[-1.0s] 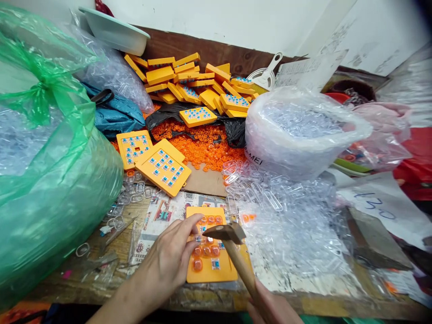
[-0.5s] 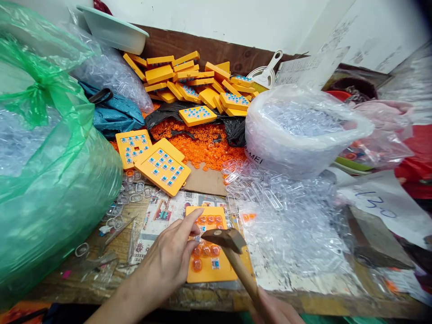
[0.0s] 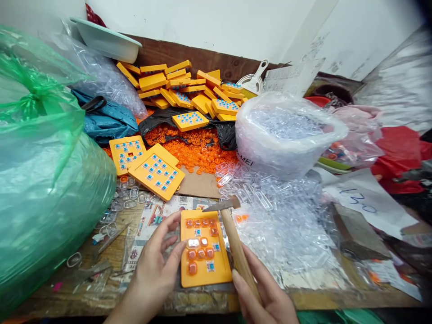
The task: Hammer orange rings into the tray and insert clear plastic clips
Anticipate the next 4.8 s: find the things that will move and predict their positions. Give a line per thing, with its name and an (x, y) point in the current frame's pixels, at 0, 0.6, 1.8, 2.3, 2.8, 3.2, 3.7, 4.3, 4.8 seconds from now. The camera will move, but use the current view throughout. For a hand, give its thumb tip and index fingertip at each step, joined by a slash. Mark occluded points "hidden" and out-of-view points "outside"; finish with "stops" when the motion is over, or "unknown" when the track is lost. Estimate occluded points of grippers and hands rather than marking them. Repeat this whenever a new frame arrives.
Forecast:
wooden-handled hammer: (233, 238) (219, 237) (218, 266) stops
yellow tray with orange rings: (204, 248) (193, 251) (191, 227) (189, 233) (188, 241) (191, 241) (188, 234) (188, 225) (188, 227)
long clear plastic clip: hidden hidden hidden (222, 210) (186, 228) (190, 232) (181, 217) (184, 214) (185, 220)
left hand: (183, 239)/(181, 216) (196, 238)/(185, 220) (190, 218)/(184, 200) (186, 222)/(179, 205) (184, 221)/(183, 206) (185, 225)/(184, 212) (181, 221)/(178, 207) (188, 249)/(184, 207) (198, 247)/(186, 220)
right hand: (237, 271)/(237, 244) (223, 259)/(221, 235) (212, 180)/(208, 181) (229, 221)/(219, 210) (200, 227)/(190, 225) (188, 229)/(205, 201) (224, 213)/(210, 205) (200, 255)/(208, 249) (206, 245)/(213, 246)

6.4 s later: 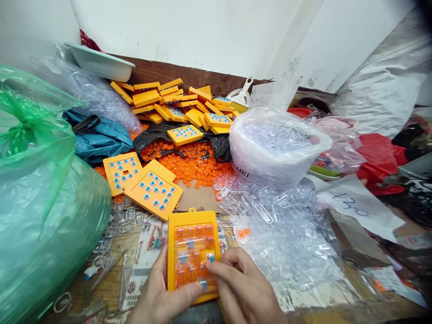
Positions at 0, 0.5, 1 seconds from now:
yellow tray with orange rings: (194, 257) (185, 260) (191, 267)
long clear plastic clip: (190, 244) (178, 249) (186, 257)
long clear plastic clip: (203, 285) (198, 285) (202, 297)
small clear plastic clip: (207, 265) (216, 274) (205, 272)
left hand: (202, 279)/(194, 241) (196, 262)/(189, 240) (202, 269)/(193, 245)
right hand: (227, 275)/(211, 265) (219, 285)/(215, 271) (211, 276)/(204, 268)

